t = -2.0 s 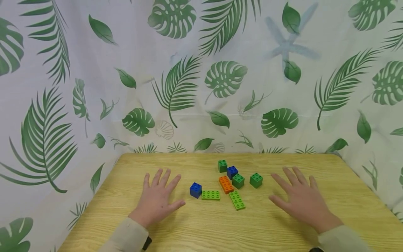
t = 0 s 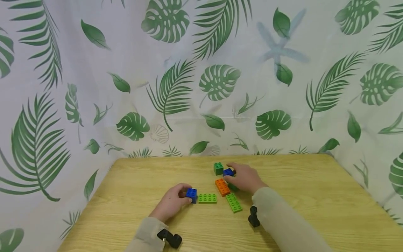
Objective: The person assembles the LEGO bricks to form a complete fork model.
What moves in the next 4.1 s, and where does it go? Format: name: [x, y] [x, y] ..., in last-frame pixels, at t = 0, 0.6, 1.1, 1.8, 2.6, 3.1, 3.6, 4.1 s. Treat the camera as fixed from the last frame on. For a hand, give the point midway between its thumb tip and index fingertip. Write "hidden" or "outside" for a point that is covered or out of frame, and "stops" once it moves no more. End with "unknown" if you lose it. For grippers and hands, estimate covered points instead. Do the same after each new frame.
blue square brick: [191, 195] [190, 202] [196, 209] [213, 217] [217, 223] [216, 226] [219, 228] [219, 228]
blue square brick: [228, 174] [229, 174] [230, 170] [238, 183] [226, 212] [221, 218] stops
left hand: [200, 187] [199, 195] [204, 201] [218, 209] [223, 215] [223, 216] stops
right hand: [229, 168] [231, 169] [234, 165] [241, 177] [229, 201] [225, 206] stops

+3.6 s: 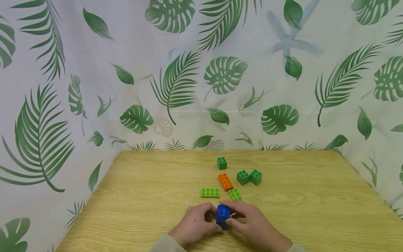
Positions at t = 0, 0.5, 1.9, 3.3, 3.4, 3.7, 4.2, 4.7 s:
blue square brick: [222, 223] [221, 224] [222, 224] [222, 223] [222, 223] [220, 222] [197, 208] [180, 196]
blue square brick: [223, 214] [223, 215] [222, 214] [222, 213] [222, 213] [220, 212] [197, 199] [179, 188]
left hand: [227, 214] [226, 214] [226, 210] [226, 209] [226, 210] [225, 210] [205, 198] [188, 188]
right hand: [227, 202] [226, 203] [225, 204] [227, 207] [227, 207] [226, 207] [231, 204] [240, 201]

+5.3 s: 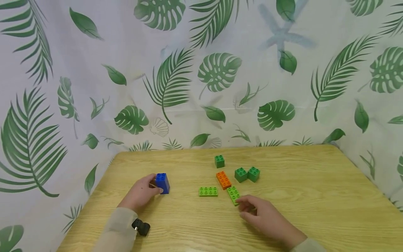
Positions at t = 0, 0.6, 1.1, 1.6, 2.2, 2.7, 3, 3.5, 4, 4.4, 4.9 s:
lime green flat plate: [208, 191] [208, 191] [208, 191] [208, 191] [208, 191] [208, 191] [209, 196] [212, 208] [213, 216] [215, 211] [215, 211]
lime green flat plate: [234, 195] [234, 195] [234, 195] [234, 195] [234, 195] [235, 195] [235, 195] [237, 203] [237, 213] [235, 211] [236, 210]
left hand: [172, 179] [167, 174] [177, 172] [205, 185] [213, 184] [214, 186] [213, 189] [215, 202] [217, 208] [218, 205] [218, 205]
right hand: [240, 200] [240, 200] [240, 198] [243, 190] [238, 187] [237, 190] [240, 191] [242, 197] [242, 204] stops

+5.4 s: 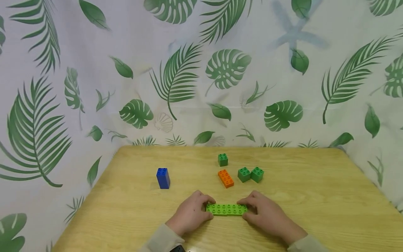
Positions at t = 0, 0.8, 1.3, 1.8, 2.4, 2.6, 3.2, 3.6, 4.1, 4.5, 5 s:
green square brick: [257, 174] [257, 174] [257, 174] [257, 174] [262, 178] [263, 182] [255, 192] [249, 200] [245, 204] stops
right hand: [242, 202] [254, 179] [260, 166] [257, 167] [262, 169] [263, 173] [255, 182] [250, 188] [247, 193] [245, 194] [243, 196]

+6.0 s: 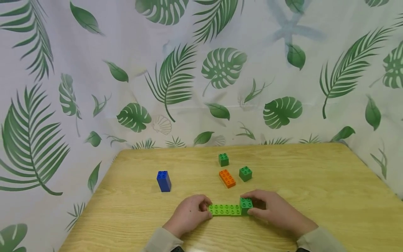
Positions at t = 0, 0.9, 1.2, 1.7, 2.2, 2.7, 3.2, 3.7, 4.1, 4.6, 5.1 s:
green square brick: [246, 174] [246, 174] [246, 174] [246, 174] [246, 174] [246, 174] [246, 174] [247, 178] [244, 182] [233, 198] [231, 206]
right hand: [245, 196] [245, 197] [246, 193] [255, 176] [251, 169] [248, 167] [246, 168] [249, 170] [247, 173] [236, 189] [234, 195]

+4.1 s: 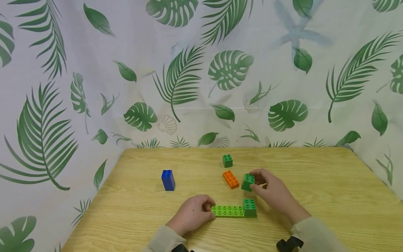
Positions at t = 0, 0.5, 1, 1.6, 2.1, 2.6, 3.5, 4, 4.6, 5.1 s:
green square brick: [248, 183] [237, 199] [235, 206] stops
left hand: [221, 204] [221, 204] [222, 204] [221, 204] [221, 205] [222, 206] [222, 194] [227, 166] [229, 155] [233, 155]
right hand: [251, 175] [240, 190] [238, 196] [236, 199] [236, 199] [236, 198] [237, 199] stops

